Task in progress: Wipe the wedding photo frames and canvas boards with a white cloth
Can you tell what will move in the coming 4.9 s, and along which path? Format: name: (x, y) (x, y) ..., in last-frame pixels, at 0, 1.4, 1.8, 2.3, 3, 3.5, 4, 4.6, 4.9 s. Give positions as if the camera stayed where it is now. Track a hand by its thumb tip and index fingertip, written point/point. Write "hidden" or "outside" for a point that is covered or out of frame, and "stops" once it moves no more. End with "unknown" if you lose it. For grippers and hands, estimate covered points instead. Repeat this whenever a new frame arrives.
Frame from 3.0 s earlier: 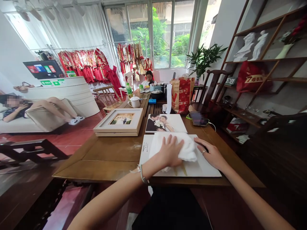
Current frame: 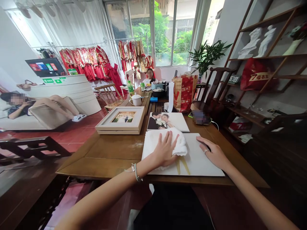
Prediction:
white cloth: (165, 143) (154, 142) (156, 164) (168, 142) (180, 143) (196, 168) (197, 156) (184, 149) (190, 160)
dark wedding photo board with white back: (181, 155) (179, 154) (182, 153) (181, 155) (180, 156) (173, 151) (172, 154) (176, 156) (173, 151)
left hand: (177, 156)/(178, 137) (162, 152)/(164, 140) (160, 185)/(173, 159) (178, 154)/(179, 137) (192, 155)/(191, 137) (213, 192)/(212, 161) (214, 178)/(208, 149) (198, 166)/(193, 143) (203, 185)/(201, 154)
right hand: (201, 145)/(195, 138) (200, 145)/(195, 139) (200, 145)/(195, 138) (201, 145)/(195, 138) (201, 146)/(195, 139) (203, 143)/(198, 137) (207, 140)/(202, 135) (203, 141)/(198, 136) (203, 142)/(198, 136)

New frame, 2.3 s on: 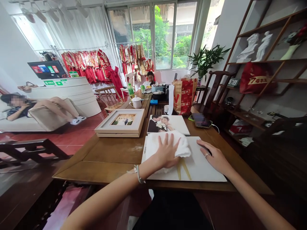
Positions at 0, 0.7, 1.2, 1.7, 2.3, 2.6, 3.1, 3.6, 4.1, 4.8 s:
white cloth: (168, 146) (180, 147) (197, 173) (197, 160) (184, 153) (190, 165) (179, 150) (191, 186) (171, 152) (160, 141)
dark wedding photo board with white back: (181, 159) (180, 160) (173, 154) (172, 157) (176, 160) (173, 155) (178, 161) (176, 153) (180, 158) (179, 157)
left hand: (178, 158)/(179, 140) (192, 159)/(191, 141) (214, 198)/(212, 165) (215, 183)/(209, 153) (199, 170)/(193, 147) (204, 191)/(202, 158) (191, 166)/(191, 145) (204, 227)/(206, 178) (180, 171)/(182, 147) (166, 153)/(170, 138)
right hand: (201, 149)/(195, 142) (201, 150)/(195, 142) (203, 147)/(198, 141) (207, 144)/(202, 139) (203, 145)/(198, 140) (203, 146)/(198, 139) stops

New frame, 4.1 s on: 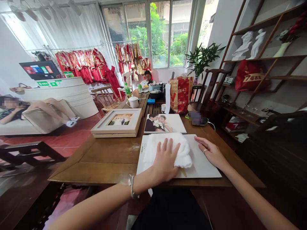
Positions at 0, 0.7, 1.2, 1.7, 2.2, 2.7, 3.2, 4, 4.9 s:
white cloth: (168, 150) (157, 140) (156, 173) (153, 147) (151, 151) (156, 165) (151, 145) (157, 159) (165, 153)
left hand: (178, 168)/(179, 145) (163, 152)/(167, 137) (157, 197)/(171, 163) (153, 162)/(164, 145) (152, 166)/(162, 147) (156, 187)/(171, 158) (154, 156)/(161, 142) (158, 176)/(171, 155) (171, 170)/(177, 149)

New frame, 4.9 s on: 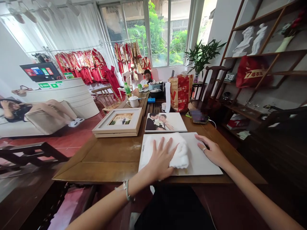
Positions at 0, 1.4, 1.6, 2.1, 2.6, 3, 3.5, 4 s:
white cloth: (166, 151) (199, 160) (204, 190) (191, 146) (185, 174) (110, 153) (96, 161) (96, 161)
dark wedding photo board with white back: (180, 154) (169, 153) (174, 152) (175, 156) (176, 151) (176, 152) (178, 153) (179, 157)
left hand: (173, 168)/(179, 147) (218, 186)/(213, 154) outside/(222, 182) (205, 163)/(201, 141) (167, 184)/(176, 174) (106, 173)/(114, 152) (140, 175)/(136, 158) (140, 176)/(136, 162)
right hand: (199, 144)/(195, 136) (209, 136)/(204, 134) (208, 136)/(202, 135) (209, 137)/(204, 135) (208, 136)/(202, 136) (200, 142)/(195, 137) (199, 145)/(198, 138) (196, 153)/(196, 140)

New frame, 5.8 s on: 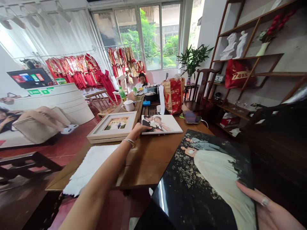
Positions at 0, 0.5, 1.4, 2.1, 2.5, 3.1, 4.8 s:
dark wedding photo board with white back: (204, 179) (188, 177) (169, 138) (164, 129) (165, 128) (163, 128) (164, 134)
white wedding portrait canvas board: (161, 124) (156, 114) (144, 101) (142, 106) (146, 106) (151, 109) (163, 120)
left hand: (148, 123)/(146, 124) (145, 116)/(144, 114) (123, 111)/(120, 108) (123, 116)/(120, 112) (124, 116)/(123, 112) (131, 116)/(130, 113) (156, 131)/(150, 120)
right hand: (241, 183)/(227, 176) (212, 176)/(204, 171) (167, 145)/(169, 142) (161, 134)/(161, 131) (163, 131)/(163, 130) (162, 132)/(161, 132) (178, 125)/(177, 121)

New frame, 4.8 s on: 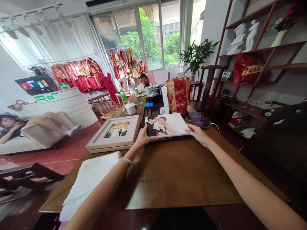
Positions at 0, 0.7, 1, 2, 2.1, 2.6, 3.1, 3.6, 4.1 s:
light wooden wedding photo frame: (117, 130) (117, 130) (117, 130) hidden hidden hidden (149, 160) (178, 189) (175, 180)
right hand: (185, 131)/(183, 125) (187, 131)/(185, 126) (186, 131)/(185, 126) (192, 131)/(190, 128) (193, 132)/(190, 129) (192, 132)/(190, 130) (196, 157)/(186, 144) (212, 190)/(205, 169) (206, 175)/(199, 163)

